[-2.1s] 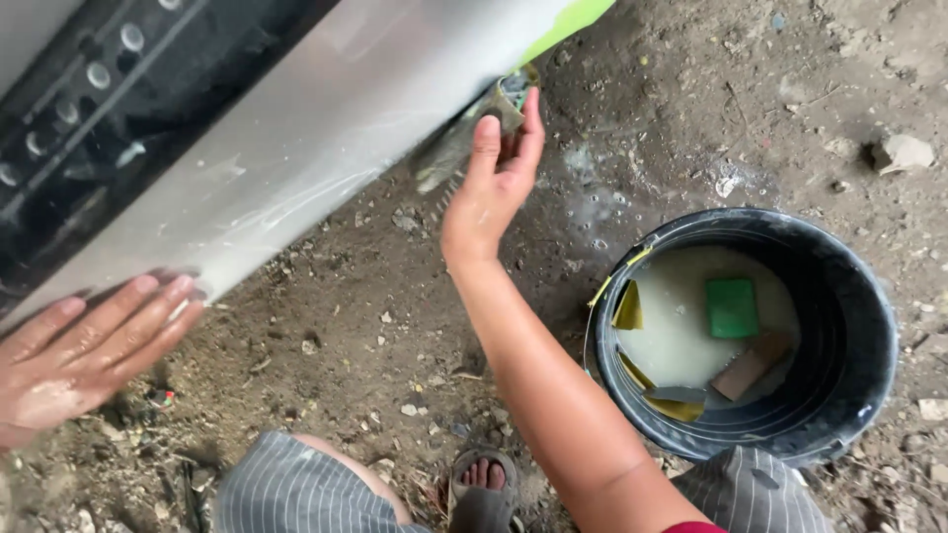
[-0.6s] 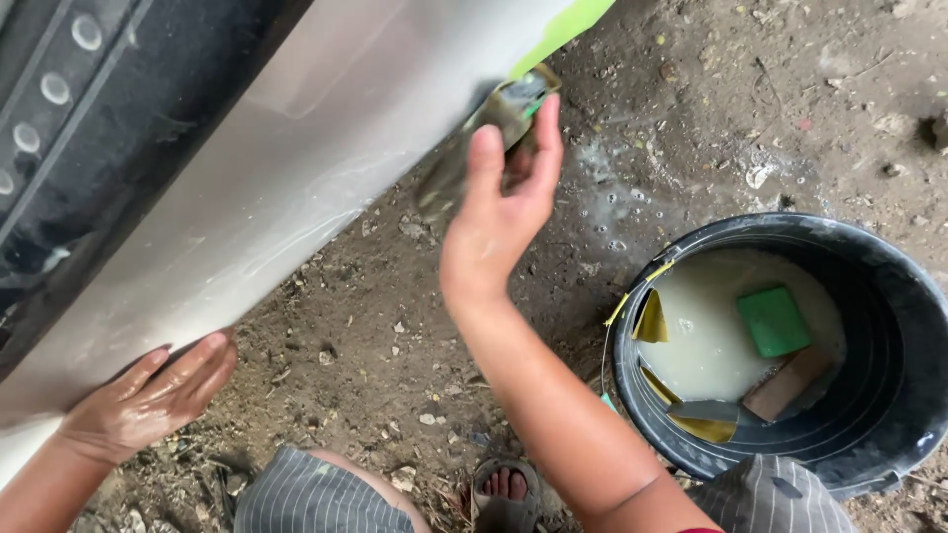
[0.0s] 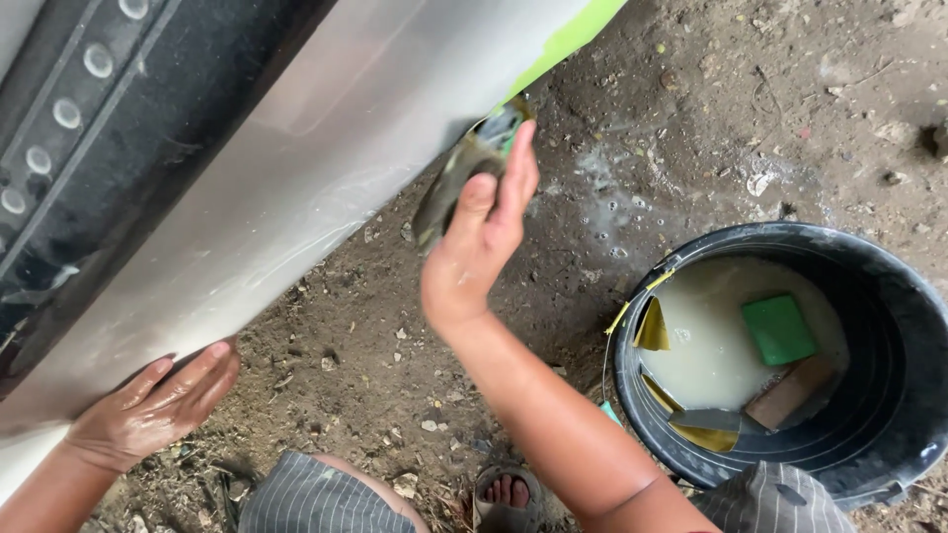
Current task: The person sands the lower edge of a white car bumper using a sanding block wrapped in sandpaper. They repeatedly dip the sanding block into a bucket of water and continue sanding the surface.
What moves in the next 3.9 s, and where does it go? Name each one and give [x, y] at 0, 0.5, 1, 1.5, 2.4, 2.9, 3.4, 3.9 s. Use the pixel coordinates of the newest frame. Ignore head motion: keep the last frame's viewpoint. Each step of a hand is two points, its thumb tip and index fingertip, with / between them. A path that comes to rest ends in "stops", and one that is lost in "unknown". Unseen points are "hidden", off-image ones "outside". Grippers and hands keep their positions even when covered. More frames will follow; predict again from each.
green sanding block wrapped in sandpaper: [468, 170] [455, 174] [455, 176] [468, 174] [440, 188] [444, 188] [458, 176] [457, 176]
right hand: [484, 180]/[525, 126] [429, 207]/[517, 141] [437, 190]/[508, 145] [442, 190]/[504, 143] [447, 195]/[505, 137] [456, 191]/[502, 137] [475, 177]/[516, 123] [480, 175]/[516, 118]

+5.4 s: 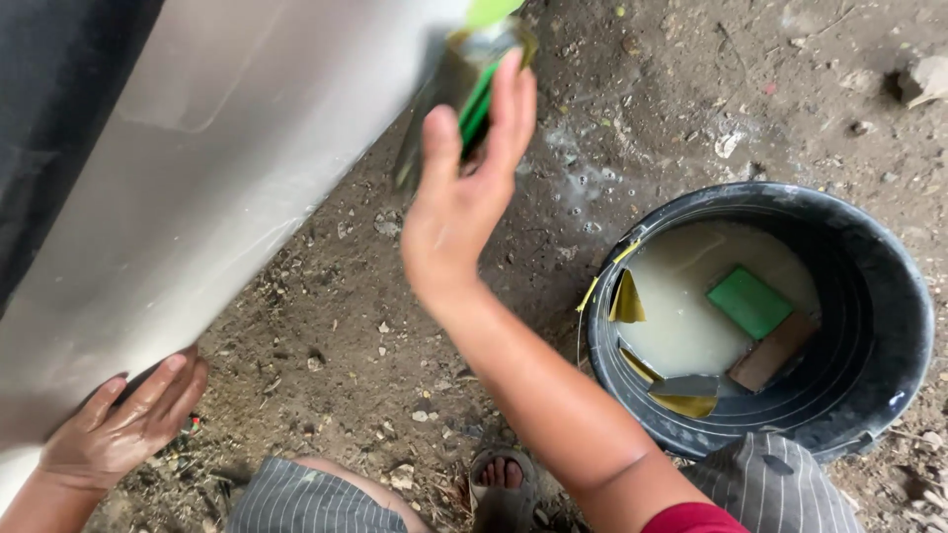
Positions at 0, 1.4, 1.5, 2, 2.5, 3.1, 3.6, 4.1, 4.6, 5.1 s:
green sanding block wrapped in sandpaper: [462, 104] [500, 73] [503, 66] [483, 87] [489, 90] [477, 85] [473, 109] [498, 83] [508, 72] [567, 92]
left hand: [173, 368]/[195, 351] [167, 366]/[196, 353] [166, 366]/[193, 350] [173, 372]/[197, 355] [178, 379]/[202, 356] [169, 371]/[189, 352] [169, 365]/[192, 350] [174, 366]/[194, 349] [175, 364]/[190, 348] [331, 295]/[350, 270]
right hand: [449, 107]/[522, 49] [458, 102]/[514, 40] [466, 97]/[523, 33] [467, 103]/[521, 37] [460, 112]/[512, 47] [459, 113]/[505, 46] [458, 118]/[509, 48] [469, 113]/[515, 43] [466, 105]/[518, 36] [596, 71]/[620, 38]

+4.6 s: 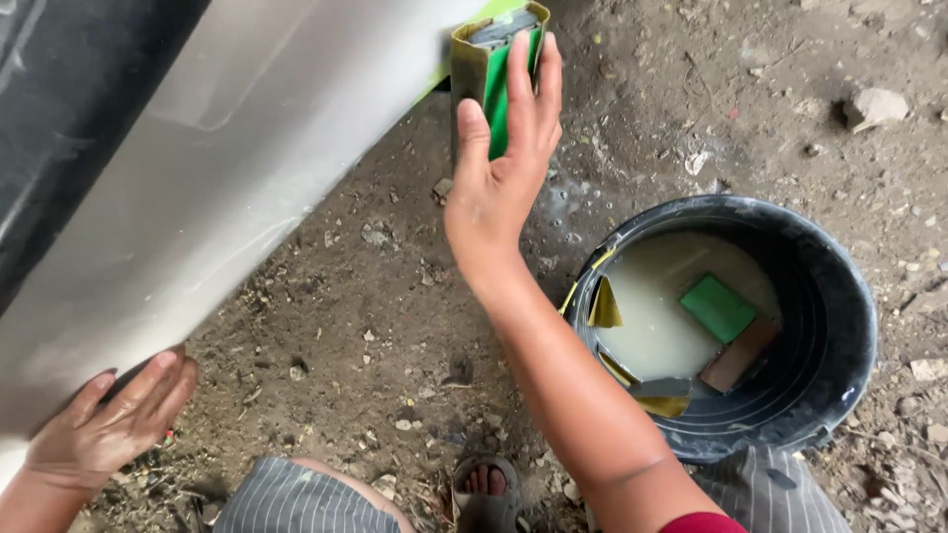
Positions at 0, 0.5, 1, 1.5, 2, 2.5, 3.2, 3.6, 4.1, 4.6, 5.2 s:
green sanding block wrapped in sandpaper: [495, 86] [549, 106] [594, 110] [625, 169] [639, 297] [545, 96] [489, 90] [510, 85] [517, 65] [523, 51] [512, 70]
left hand: [162, 365]/[177, 349] [323, 294]/[343, 269] [472, 121]/[506, 65] [452, 135]/[472, 73] [397, 179]/[402, 153] [128, 393]/[163, 354] [171, 391]/[198, 343] [176, 387]/[200, 341] [171, 386]/[200, 342] [179, 388]/[195, 347] [179, 387]/[197, 342]
right hand: [456, 115]/[504, 53] [575, 88]/[597, 59] [649, 96]/[614, 82] [656, 142]/[631, 134] [628, 317]/[651, 303] [536, 80]/[581, 17] [464, 85]/[507, 32] [502, 56]/[543, 13] [500, 50]/[539, 11] stops

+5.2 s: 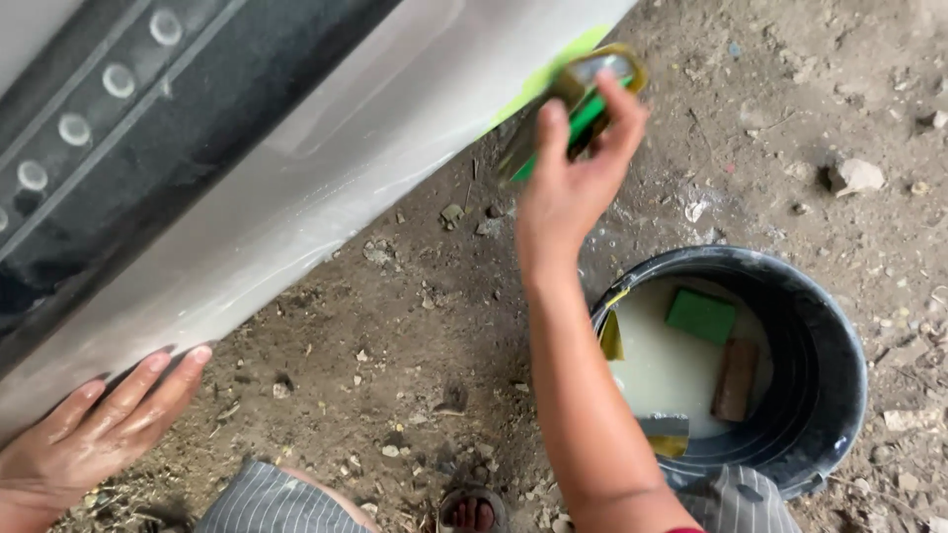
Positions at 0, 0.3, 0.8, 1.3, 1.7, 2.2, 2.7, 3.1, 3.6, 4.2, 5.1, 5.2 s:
green sanding block wrapped in sandpaper: [572, 114] [587, 96] [600, 87] [594, 92] [562, 112] [580, 103] [574, 103] [606, 87] [591, 95] [587, 100] [679, 109] [717, 106]
left hand: [178, 396]/[204, 350] [180, 393]/[204, 351] [176, 398]/[204, 353] [177, 392]/[207, 349] [181, 385]/[210, 346] [184, 390]/[211, 351] [179, 389]/[207, 348] [177, 388]/[206, 352] [183, 387]/[211, 350] [190, 391]/[213, 349] [261, 363]/[288, 336] [348, 309]/[378, 280]
right hand: [559, 91]/[605, 66] [559, 89]/[610, 58] [571, 89]/[616, 59] [562, 89]/[609, 58] [547, 102]/[594, 69] [560, 95]/[606, 64] [554, 95]/[600, 64] [572, 82]/[619, 50] [558, 90]/[605, 61] [557, 93]/[608, 62] [699, 76]/[742, 59] [761, 92]/[806, 77]

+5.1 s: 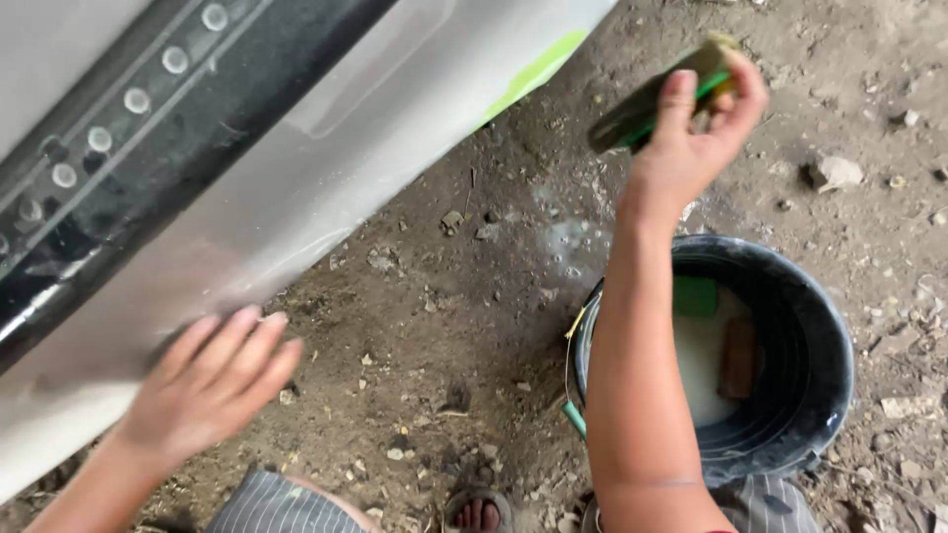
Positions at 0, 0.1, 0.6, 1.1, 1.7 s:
green sanding block wrapped in sandpaper: [661, 98] [695, 93] [824, 102] outside [923, 123]
left hand: [275, 346]/[301, 318] [358, 292]/[385, 263] [556, 173]/[548, 154] [695, 324]/[680, 331] [468, 159]/[512, 116]
right hand: [677, 67]/[714, 49] [733, 78]/[773, 63] [899, 100]/[931, 76] outside outside

